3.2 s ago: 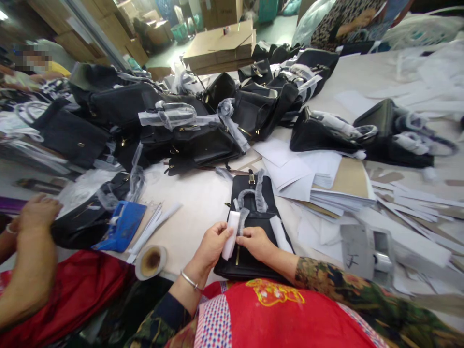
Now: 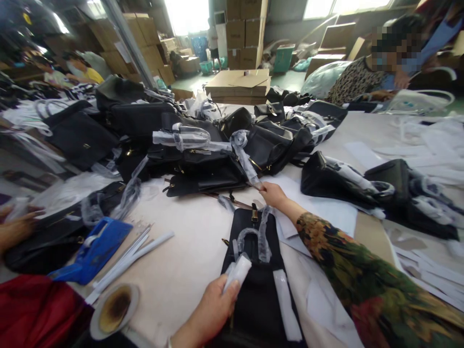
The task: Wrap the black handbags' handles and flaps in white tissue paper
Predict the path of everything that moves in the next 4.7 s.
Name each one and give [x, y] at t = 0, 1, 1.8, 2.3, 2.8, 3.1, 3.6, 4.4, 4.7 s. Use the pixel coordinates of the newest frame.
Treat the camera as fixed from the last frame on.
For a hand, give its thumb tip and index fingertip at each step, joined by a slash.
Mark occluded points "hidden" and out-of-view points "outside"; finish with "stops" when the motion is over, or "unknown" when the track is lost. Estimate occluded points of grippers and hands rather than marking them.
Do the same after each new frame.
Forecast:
black handbag: hidden [265, 301] [262, 302] [253, 293] [254, 296] [256, 300] [251, 302] [253, 302] [249, 300]
small cardboard strip: [260, 189] [249, 303] [254, 313] [243, 301] [248, 295] [247, 295] [246, 295] hidden hidden
right hand: [261, 195]/[259, 195] [257, 310]/[258, 312] [240, 296]/[238, 297] [237, 294]/[238, 301] [245, 299]/[249, 302] [236, 293]/[241, 298] [246, 299]/[252, 302] [238, 291]/[240, 296] [232, 291]/[234, 298]

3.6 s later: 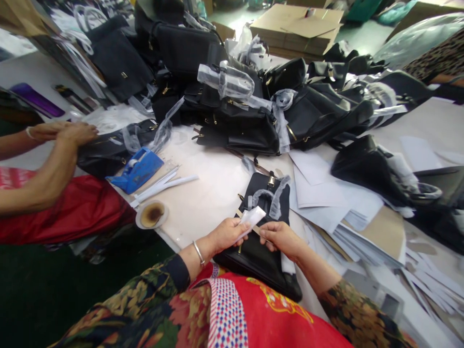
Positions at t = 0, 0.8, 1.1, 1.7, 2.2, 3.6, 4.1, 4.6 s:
left hand: [251, 223]/[247, 235] [253, 231]/[246, 241] [255, 233]/[253, 237] [256, 232]/[249, 238] stops
right hand: [257, 232]/[260, 236] [253, 224]/[253, 228] [248, 224]/[249, 228] [256, 223]/[245, 210] [250, 220]/[244, 219] [248, 219]/[250, 222] [249, 223]/[251, 225] [249, 219]/[250, 224]

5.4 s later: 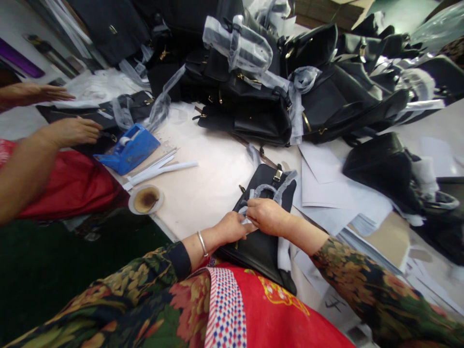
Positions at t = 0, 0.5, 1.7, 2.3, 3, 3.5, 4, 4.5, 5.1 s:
right hand: [250, 219]/[253, 222] [250, 221]/[254, 227] [251, 220]/[256, 227] [252, 230]/[248, 219] [260, 231]/[256, 222] [255, 236]/[250, 228] [254, 236]/[249, 235] [414, 344]/[403, 328] outside

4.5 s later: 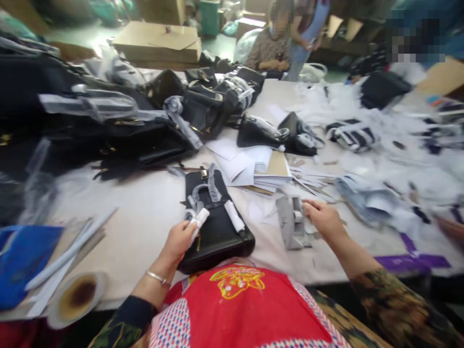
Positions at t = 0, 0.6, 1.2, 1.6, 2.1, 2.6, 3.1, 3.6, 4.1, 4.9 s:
right hand: [303, 207]/[300, 205] [313, 243]/[310, 242] [313, 259]/[316, 260] [279, 258]/[282, 262] [196, 223]/[202, 227] [199, 223]/[205, 226] [196, 223]/[205, 226] [203, 229]/[207, 229] [199, 226]/[206, 226] [200, 225]/[204, 223]

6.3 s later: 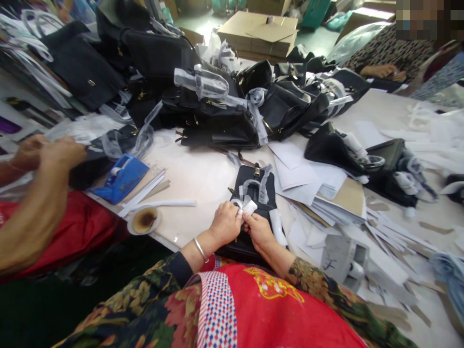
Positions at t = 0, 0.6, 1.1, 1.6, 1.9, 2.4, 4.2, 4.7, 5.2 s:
white tissue paper wrap: [246, 210] [237, 212] [246, 202] hidden hidden hidden [248, 222] stops
plastic-wrapped shoulder strap: [264, 185] [264, 185] [264, 185] [264, 184] [262, 186] [268, 191] [305, 232] [274, 243] [296, 190]
left hand: [240, 216]/[240, 218] [237, 210]/[237, 212] [237, 212]/[240, 210] [265, 193]/[265, 189] [270, 181]/[269, 184] [267, 203]/[264, 207] [250, 183]/[262, 189] [254, 171]/[256, 173] [269, 177]/[266, 184]
right hand: [243, 212]/[245, 221] [262, 218]/[258, 215] [293, 232]/[288, 227] [287, 233]/[281, 232] [290, 223]/[283, 222] [275, 171]/[271, 175] unknown

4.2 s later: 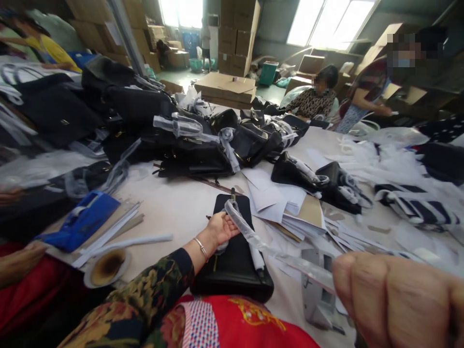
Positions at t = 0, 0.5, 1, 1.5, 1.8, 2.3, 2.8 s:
plastic-wrapped shoulder strap: [272, 249] [253, 266] [267, 210] [271, 206] [273, 216] [236, 214] [245, 260]
left hand: [226, 209]/[237, 214] [227, 198]/[230, 199] [242, 202]/[241, 208] [243, 226]/[240, 225] [255, 213]/[252, 220] [228, 186]/[234, 185] [258, 248]/[261, 249]
right hand: outside [306, 304]/[278, 283] [267, 216]/[263, 222] [280, 210]/[273, 215] [277, 222]/[270, 229] unknown

